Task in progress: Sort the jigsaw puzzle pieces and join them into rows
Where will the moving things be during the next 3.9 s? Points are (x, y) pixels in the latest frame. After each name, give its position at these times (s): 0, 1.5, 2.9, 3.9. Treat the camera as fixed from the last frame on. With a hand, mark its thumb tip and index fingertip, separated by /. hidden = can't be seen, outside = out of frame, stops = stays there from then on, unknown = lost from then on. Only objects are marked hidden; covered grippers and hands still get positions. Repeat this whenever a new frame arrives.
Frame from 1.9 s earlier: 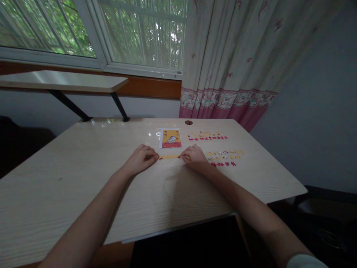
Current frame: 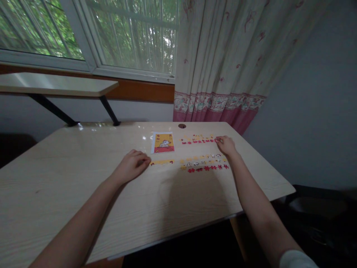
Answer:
yellow jigsaw piece with a red patch: (182, 140) (160, 158) (158, 157) (174, 163)
left hand: (149, 163)/(149, 162) (153, 159)/(155, 159) (154, 158)/(155, 160) (147, 160)/(149, 161)
right hand: (218, 141)/(216, 138) (161, 158)/(163, 152) (164, 158)/(162, 153) (177, 166)/(175, 164)

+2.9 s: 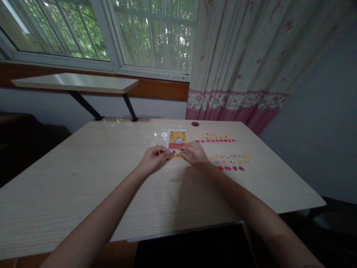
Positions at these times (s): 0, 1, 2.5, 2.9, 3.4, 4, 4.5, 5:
yellow jigsaw piece with a red patch: (173, 153) (188, 160) (177, 155) (173, 153) (174, 154) (167, 161) stops
left hand: (170, 153)/(170, 155) (162, 155)/(164, 156) (176, 159)/(175, 155) (175, 155)/(172, 152) (170, 154)/(171, 152) (163, 158)/(164, 155) stops
right hand: (179, 154)/(177, 149) (190, 163)/(188, 161) (180, 156)/(178, 154) (178, 156)/(179, 151) (178, 157)/(178, 154) (169, 164)/(169, 161) stops

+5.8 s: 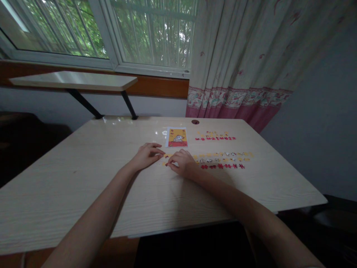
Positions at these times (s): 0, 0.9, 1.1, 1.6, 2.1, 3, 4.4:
yellow jigsaw piece with a red mark: (207, 132) (207, 132) (207, 132) (207, 131) (207, 130) (209, 128) (171, 154)
right hand: (169, 165)/(169, 164) (167, 167)/(165, 165) (167, 166)/(165, 165) (198, 139)/(195, 139) (209, 133)/(208, 131) (209, 133)/(207, 131) (176, 156)/(176, 155)

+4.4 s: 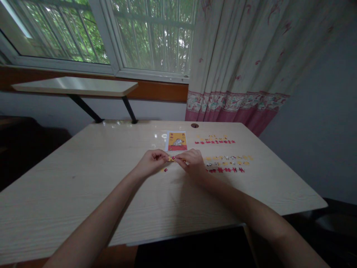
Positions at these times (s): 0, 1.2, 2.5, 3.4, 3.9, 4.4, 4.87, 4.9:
left hand: (169, 159)/(168, 161) (161, 158)/(164, 158) (162, 160)/(164, 158) (163, 162)/(164, 160) (162, 161)/(163, 156) (162, 170)/(163, 152) (163, 161)/(162, 154) (163, 161)/(162, 154)
right hand: (176, 160)/(176, 159) (169, 164)/(171, 164) (177, 159)/(176, 158) (187, 160)/(186, 159) stops

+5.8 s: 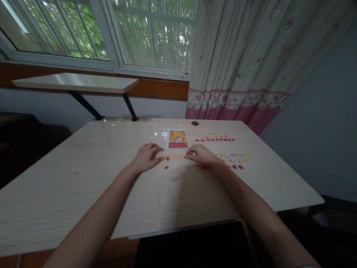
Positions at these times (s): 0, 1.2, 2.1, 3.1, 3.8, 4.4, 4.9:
right hand: (186, 158)/(187, 156) (188, 156)/(188, 156) (188, 156)/(187, 156) (189, 154)/(188, 155) (230, 134)/(225, 131) (229, 135)/(226, 135) (226, 134)/(225, 135)

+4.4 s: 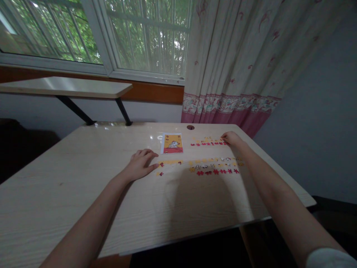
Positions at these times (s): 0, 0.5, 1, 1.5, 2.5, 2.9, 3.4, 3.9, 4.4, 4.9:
yellow jigsaw piece with dark red markings: (202, 141) (202, 141) (203, 141) (201, 139) (176, 163) (177, 161) (186, 156) (182, 164) stops
left hand: (158, 165)/(157, 157) (158, 165)/(157, 157) (158, 165)/(157, 157) (158, 162)/(157, 157) (174, 162)/(173, 165) (174, 160)/(173, 161) (159, 156)/(162, 155) (163, 164)/(169, 162) (160, 163)/(168, 161) (156, 162)/(161, 161)
right hand: (224, 139)/(221, 138) (222, 138)/(220, 138) (206, 141)/(204, 142) (203, 141)/(203, 142) (178, 168)/(180, 164) (183, 163)/(183, 160) (188, 158)/(189, 155) (183, 165)/(184, 163) stops

